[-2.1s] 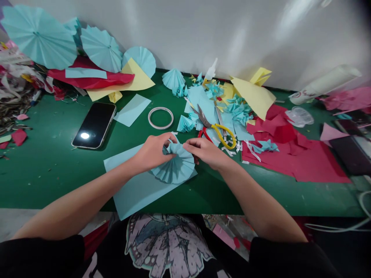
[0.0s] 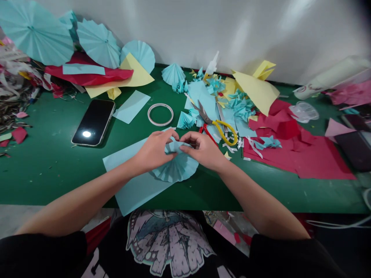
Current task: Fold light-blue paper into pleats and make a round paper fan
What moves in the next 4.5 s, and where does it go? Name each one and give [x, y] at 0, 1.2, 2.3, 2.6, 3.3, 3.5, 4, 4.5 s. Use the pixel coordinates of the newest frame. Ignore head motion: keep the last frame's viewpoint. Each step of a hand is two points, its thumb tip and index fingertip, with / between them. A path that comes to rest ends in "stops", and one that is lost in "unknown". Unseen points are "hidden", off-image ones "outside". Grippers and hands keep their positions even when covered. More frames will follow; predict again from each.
light-blue pleated paper fan: [176, 160] [175, 157] [175, 154] [176, 153] [174, 151] [174, 150] [172, 150] [171, 143]
left hand: [177, 152]/[178, 142] [173, 147]/[172, 136] [174, 145]/[172, 132] [174, 145]/[171, 131] [172, 141]/[168, 127] [171, 140]/[167, 126] [172, 139]/[166, 126] [169, 134]/[160, 121]
right hand: [179, 147]/[180, 145] [180, 146]/[185, 150] [181, 142]/[184, 146] [181, 141]/[184, 143] [182, 140]/[189, 145] [183, 141]/[186, 144] stops

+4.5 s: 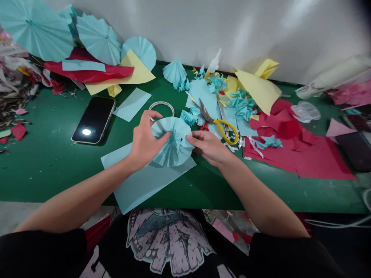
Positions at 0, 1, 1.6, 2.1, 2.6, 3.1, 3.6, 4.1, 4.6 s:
light-blue pleated paper fan: [172, 141] [182, 129] [181, 125] [179, 128] [178, 127] [179, 122] [177, 122] [179, 123] [180, 123]
left hand: [170, 132]/[161, 119] [165, 124]/[161, 119] [163, 118]/[167, 119] [153, 123]/[165, 122] [152, 126]/[166, 128] [159, 122]/[165, 122] [164, 123]/[150, 106] [163, 122]/[159, 111] [157, 126]/[162, 128]
right hand: [183, 137]/[185, 142] [194, 126]/[194, 130] [197, 127]/[191, 123] [205, 129]/[193, 132] [204, 132]/[191, 139] [199, 132]/[185, 134] [198, 131]/[188, 124] [196, 129]/[201, 119] [201, 132]/[202, 139]

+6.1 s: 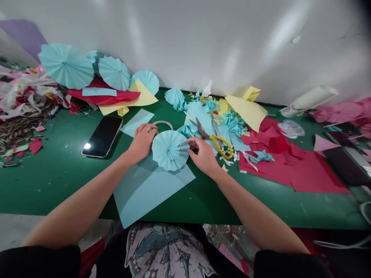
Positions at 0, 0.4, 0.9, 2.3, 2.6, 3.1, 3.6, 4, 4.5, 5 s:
light-blue pleated paper fan: [171, 150] [171, 162] [171, 162] [171, 162] [171, 162] [171, 162] [172, 164] [170, 165] [171, 167] [171, 169]
thin white tape roll: [162, 129] [158, 124] [162, 125] [158, 128] [150, 127] [149, 133] stops
left hand: [155, 138]/[158, 137] [157, 129]/[155, 133] [162, 136]/[162, 138] [163, 137]/[165, 140] [156, 133]/[159, 134] [175, 148]/[178, 138] [173, 149]/[174, 149] [172, 150]/[173, 149] [173, 153]/[175, 150] [175, 155]/[178, 154]
right hand: [190, 150]/[186, 143] [193, 148]/[187, 149] [173, 131]/[170, 122] [169, 134]/[167, 140] [172, 128]/[170, 134] [190, 136]/[189, 130] [191, 145]/[192, 137] [185, 150]/[186, 142] [183, 150]/[186, 144] [183, 152]/[186, 148]

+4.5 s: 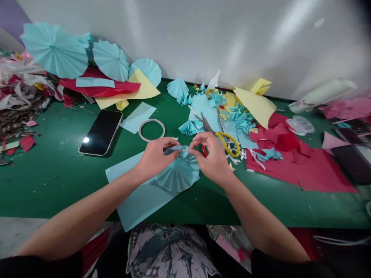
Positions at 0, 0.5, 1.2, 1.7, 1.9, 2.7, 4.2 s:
thin white tape roll: [151, 130] [151, 130] [151, 130] [151, 130] [151, 130] [151, 130] [170, 130]
left hand: [178, 152]/[180, 148] [180, 154]/[184, 153] [180, 154]/[182, 155] [180, 154]/[183, 157] [183, 157]/[186, 155] [176, 153]/[180, 153] [166, 135]/[167, 139]
right hand: [190, 149]/[194, 142] [189, 151]/[194, 147] [190, 151]/[192, 148] [185, 152]/[191, 149] [185, 151]/[192, 150] [188, 149]/[188, 142] [190, 148]/[186, 134]

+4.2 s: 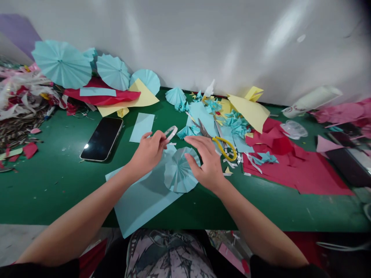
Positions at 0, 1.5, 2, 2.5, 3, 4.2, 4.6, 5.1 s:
thin white tape roll: [168, 136] [171, 136] [171, 136] [171, 135] [170, 134] [150, 124] [152, 139] [152, 139]
left hand: [164, 141]/[165, 144] [175, 149]/[176, 149] [177, 150]/[177, 150] [177, 150]/[178, 150] [180, 149]/[174, 150] [157, 135]/[159, 134] [181, 158]/[178, 152] [179, 157]/[177, 160]
right hand: [187, 153]/[183, 140] [187, 159]/[182, 140] [190, 157]/[179, 146] [189, 156]/[183, 148] [191, 156]/[191, 154] [190, 157]/[189, 154] [187, 151]/[192, 132] [186, 155]/[190, 138]

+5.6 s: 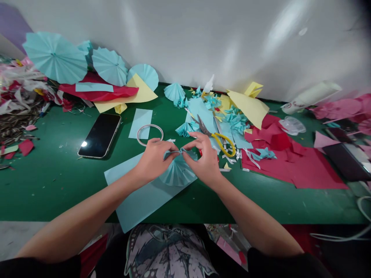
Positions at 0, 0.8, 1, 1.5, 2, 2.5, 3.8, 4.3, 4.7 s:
left hand: [178, 152]/[177, 154] [177, 152]/[179, 150] [176, 151]/[178, 151] [174, 149]/[175, 149] [177, 153]/[177, 154] [178, 154]/[175, 153] [176, 152]/[176, 144] [173, 151]/[176, 146] [172, 151]/[174, 151]

